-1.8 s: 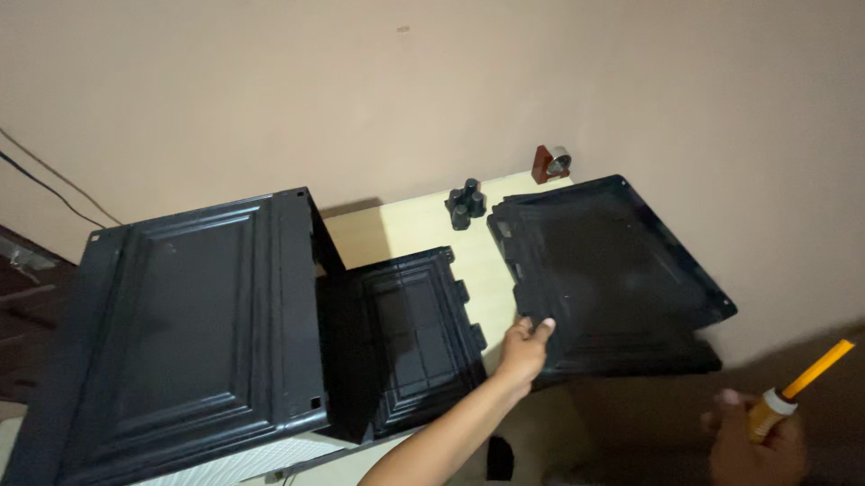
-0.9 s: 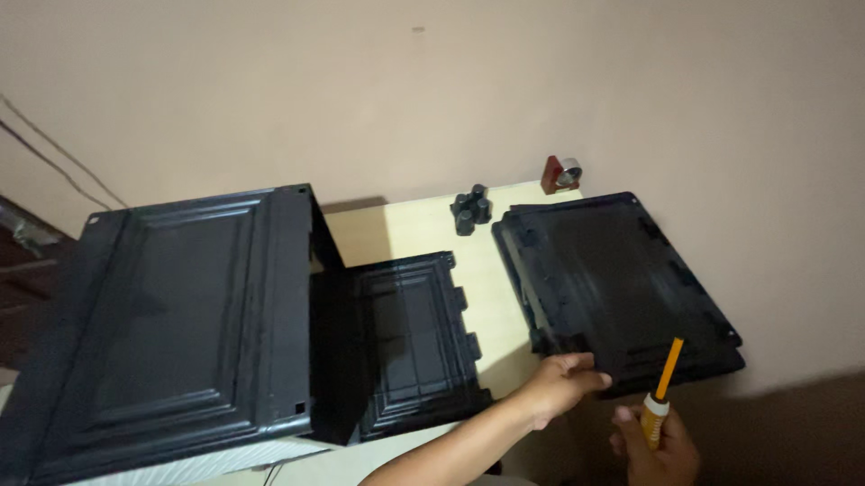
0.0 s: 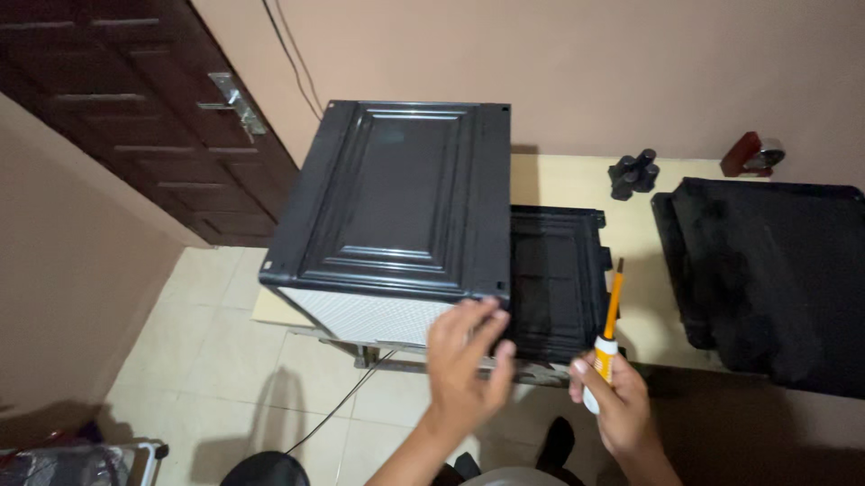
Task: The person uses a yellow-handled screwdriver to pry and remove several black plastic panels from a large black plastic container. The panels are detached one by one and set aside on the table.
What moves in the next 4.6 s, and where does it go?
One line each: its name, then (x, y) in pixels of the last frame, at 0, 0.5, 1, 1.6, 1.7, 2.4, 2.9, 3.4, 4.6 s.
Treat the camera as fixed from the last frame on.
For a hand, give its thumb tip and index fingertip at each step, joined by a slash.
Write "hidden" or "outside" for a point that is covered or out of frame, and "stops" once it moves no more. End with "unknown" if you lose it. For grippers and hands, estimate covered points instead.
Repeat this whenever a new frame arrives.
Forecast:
yellow-handled screwdriver: (607, 342) (531, 292) (530, 277) (667, 279) (663, 280) (658, 251) (692, 234) (697, 203) (642, 280)
black plastic container with white door: (426, 236) (413, 230) (408, 225) (405, 213) (404, 201) (408, 165) (413, 166) (427, 170) (418, 172)
left hand: (505, 346)/(499, 316) (322, 287)/(291, 276) (313, 274)/(297, 270) (290, 156)/(261, 168) (292, 136)/(261, 148) (296, 139)/(288, 163) (307, 114)/(292, 147) (323, 93)/(302, 123) (581, 186)/(549, 194)
right hand: (583, 365)/(579, 370) (495, 311)/(505, 311) (507, 289)/(504, 283) (654, 304)/(673, 285) (656, 305)/(675, 278) (636, 273)/(656, 254) (662, 262)/(683, 247) (662, 226)/(699, 183) (634, 300)/(622, 278)

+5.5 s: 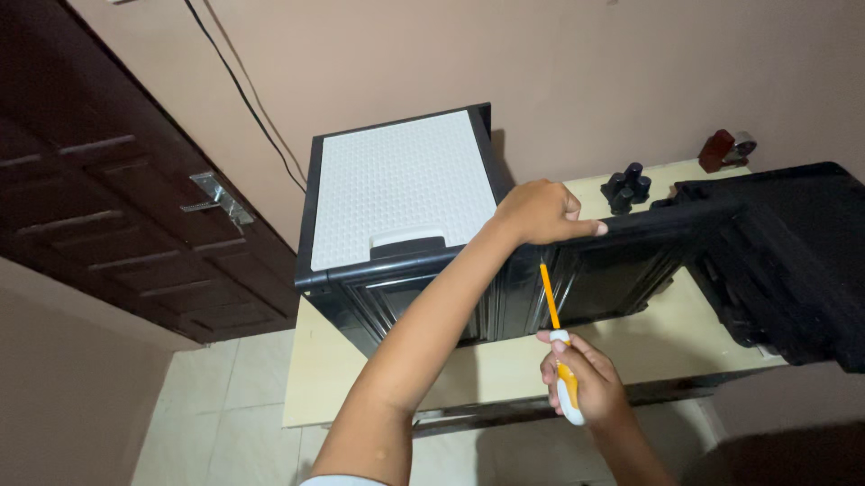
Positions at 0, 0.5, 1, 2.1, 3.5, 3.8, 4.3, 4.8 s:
yellow-handled screwdriver: (558, 335) (560, 331) (567, 328) (563, 336) (763, 267) (707, 251) (752, 223) (756, 173)
black plastic container with white door: (426, 243) (434, 244) (437, 246) (436, 248) (474, 243) (466, 242) (494, 261) (502, 275)
left hand: (605, 232)/(559, 231) (606, 230)/(553, 232) (605, 229)/(551, 232) (574, 237)/(544, 239) (434, 225)/(401, 204) (352, 288)/(326, 281) (323, 250)/(313, 255) (327, 213)/(297, 228)
right hand: (559, 341)/(538, 336) (562, 331)/(545, 347) (567, 333)/(552, 341) (565, 329)/(546, 344) (723, 262)/(736, 248) (680, 243)/(688, 247) (719, 220)/(721, 228) (717, 168)/(730, 175)

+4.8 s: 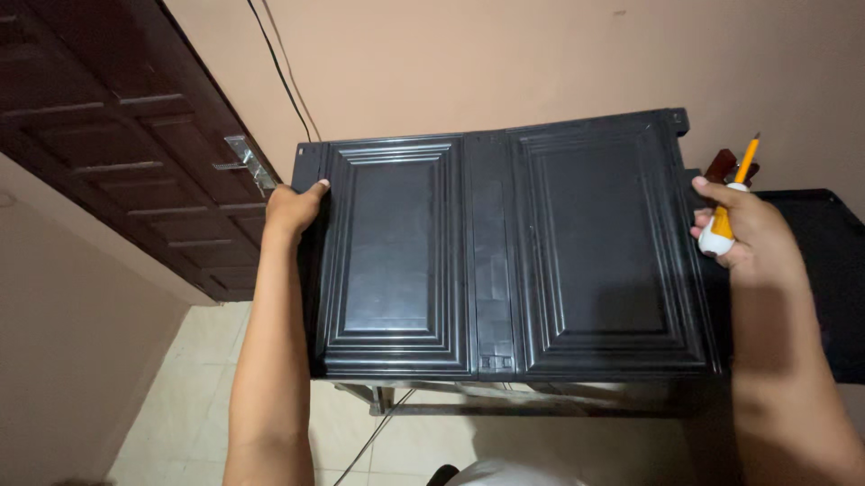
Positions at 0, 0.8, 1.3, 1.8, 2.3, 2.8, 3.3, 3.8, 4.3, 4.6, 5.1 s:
yellow-handled screwdriver: (735, 192) (696, 186) (690, 159) (587, 295) (559, 279) (520, 279) (504, 277) (524, 262) (532, 262) (533, 262) (569, 201)
black plastic container with white door: (473, 257) (469, 240) (450, 254) stops
left hand: (325, 183)/(297, 194) (350, 178)/(326, 181) (452, 166)/(446, 155) (564, 191)/(533, 147) (571, 198)/(538, 148) (569, 195)/(538, 146) (456, 206)/(436, 183) (532, 320)/(553, 344) (533, 317)/(560, 343) (541, 318)/(559, 343) (555, 335)/(556, 370)
right hand: (698, 183)/(711, 192) (669, 171)/(677, 175) (687, 181)/(683, 162) (614, 301)/(603, 282) (574, 285)/(570, 274) (542, 267)/(549, 265) (522, 261)/(516, 252) (526, 263)/(530, 240) (552, 261)/(544, 251) (560, 256)/(542, 251) (599, 203)/(590, 191)

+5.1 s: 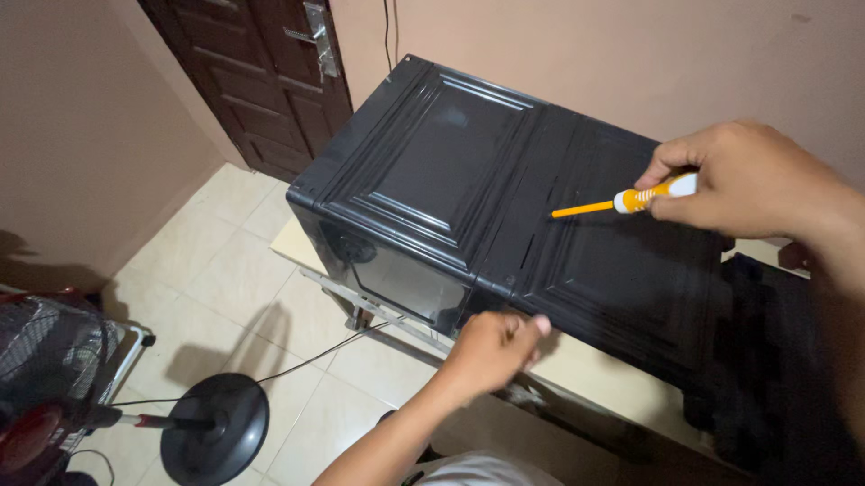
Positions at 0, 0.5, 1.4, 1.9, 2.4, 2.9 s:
yellow-handled screwdriver: (624, 203) (590, 222) (643, 128) (625, 100) (602, 86) (604, 85)
left hand: (546, 324)/(531, 357) (549, 329)/(534, 267) (549, 335)/(542, 253) (543, 345)/(576, 231) (547, 335)/(580, 238) (536, 347)/(580, 248)
right hand: (654, 216)/(651, 201) (602, 218)/(606, 209) (654, 134)/(659, 119) (638, 99)/(643, 93) (611, 78)/(615, 69) (614, 80)/(623, 76)

